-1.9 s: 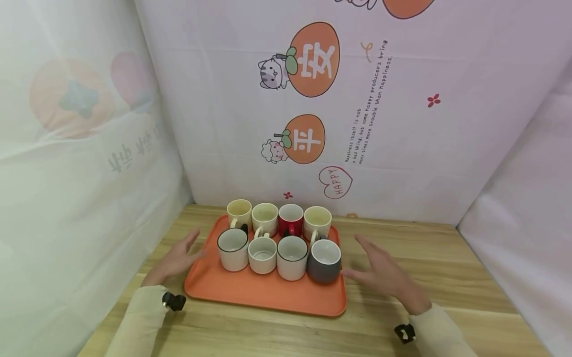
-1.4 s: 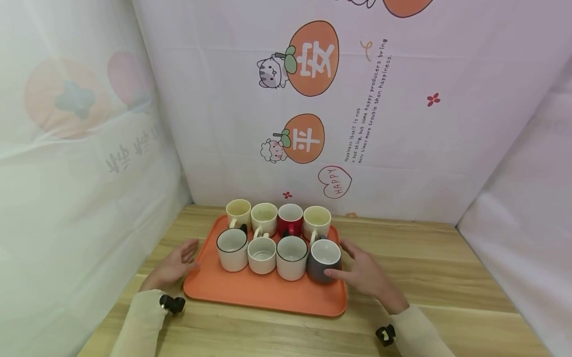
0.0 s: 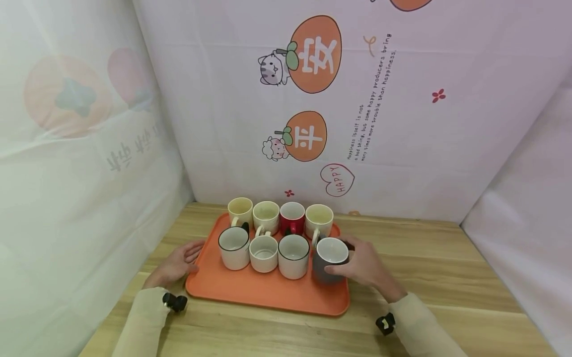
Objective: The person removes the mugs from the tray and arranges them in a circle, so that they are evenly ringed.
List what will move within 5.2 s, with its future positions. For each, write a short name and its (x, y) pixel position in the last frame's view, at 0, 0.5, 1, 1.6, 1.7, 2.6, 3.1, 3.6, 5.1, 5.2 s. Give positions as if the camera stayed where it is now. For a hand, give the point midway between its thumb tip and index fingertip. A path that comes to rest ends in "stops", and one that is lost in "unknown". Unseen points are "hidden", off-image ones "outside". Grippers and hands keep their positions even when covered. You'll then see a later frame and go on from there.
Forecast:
dark gray mug: (330, 261) (364, 242) (393, 228) (401, 225) (400, 227) stops
white mug with black rim and handle: (293, 257) (293, 257) (293, 257) (293, 257) (293, 257) (293, 257) (293, 257) (293, 257) (304, 264) (309, 265)
right hand: (334, 256) (369, 236) (398, 224) (407, 223) (406, 223) (401, 214) (357, 226) (323, 243) (305, 256) (310, 258)

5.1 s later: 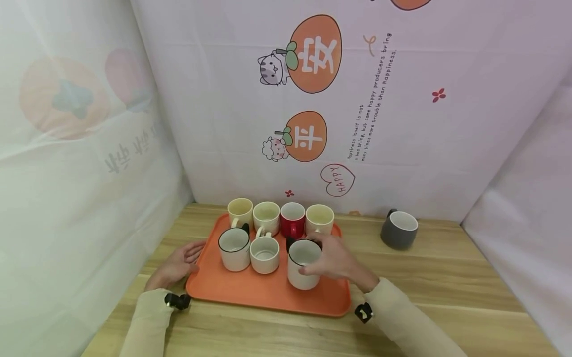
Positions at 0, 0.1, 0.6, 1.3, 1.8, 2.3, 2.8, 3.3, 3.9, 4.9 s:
white mug with black rim and handle: (305, 265) (310, 266) (353, 258) (372, 250) (374, 246) (376, 242) stops
right hand: (306, 257) (311, 259) (355, 253) (376, 244) (383, 239) (386, 234) (387, 231) (368, 231) (309, 241) (268, 254)

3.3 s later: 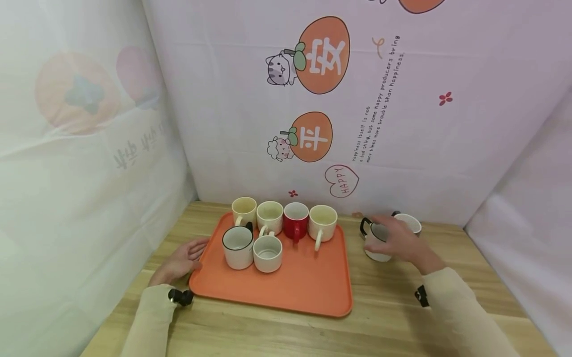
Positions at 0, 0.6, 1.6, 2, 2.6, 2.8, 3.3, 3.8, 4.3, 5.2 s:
short off-white mug: (267, 254) (267, 254) (267, 254) (274, 261) (334, 275) (372, 274) (436, 267) (452, 244) (441, 242) (438, 239)
right hand: (372, 233) (312, 241) (272, 253) (279, 258) (337, 273) (376, 272) (440, 263) (457, 241) (447, 241) (439, 223)

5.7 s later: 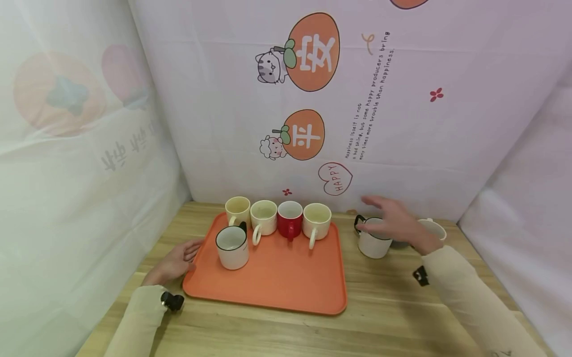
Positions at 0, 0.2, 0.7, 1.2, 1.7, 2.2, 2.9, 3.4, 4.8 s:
white mug with black rim and handle: (232, 247) (232, 247) (232, 247) (232, 247) (232, 250) (245, 269) (341, 275) (444, 271) (458, 255)
right hand: (365, 212) (332, 218) (259, 241) (238, 245) (236, 245) (247, 261) (346, 265) (453, 262) (477, 247)

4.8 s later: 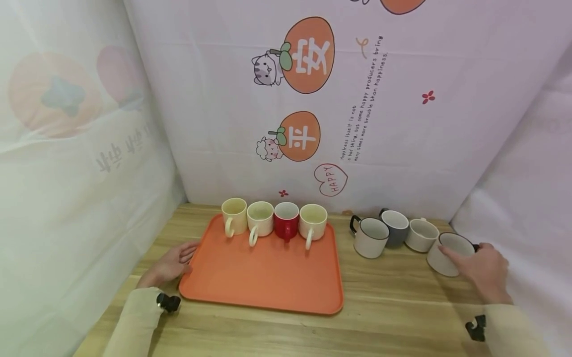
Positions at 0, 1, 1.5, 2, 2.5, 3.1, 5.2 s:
cream mug with large loop handle: (313, 222) (313, 222) (313, 222) (313, 221) (315, 224) (321, 240) hidden
right hand: (469, 245) (348, 238) (316, 243) (310, 238) (327, 237) (349, 246) unknown

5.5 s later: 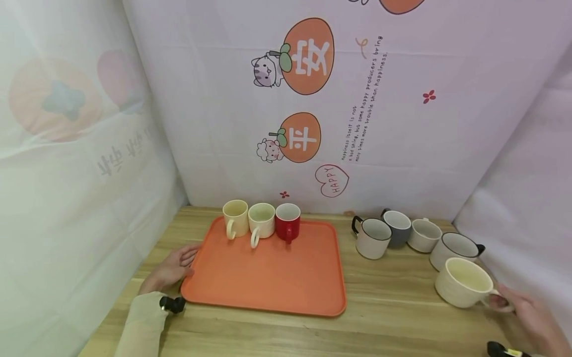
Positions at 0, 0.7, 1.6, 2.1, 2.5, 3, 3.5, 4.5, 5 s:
red mug with white interior: (287, 221) (287, 221) (287, 221) (288, 222) (290, 230) (302, 240) (354, 257) (444, 289) hidden
right hand: (497, 289) (431, 249) (299, 239) (289, 233) (298, 235) (317, 247) (374, 271) (459, 308) unknown

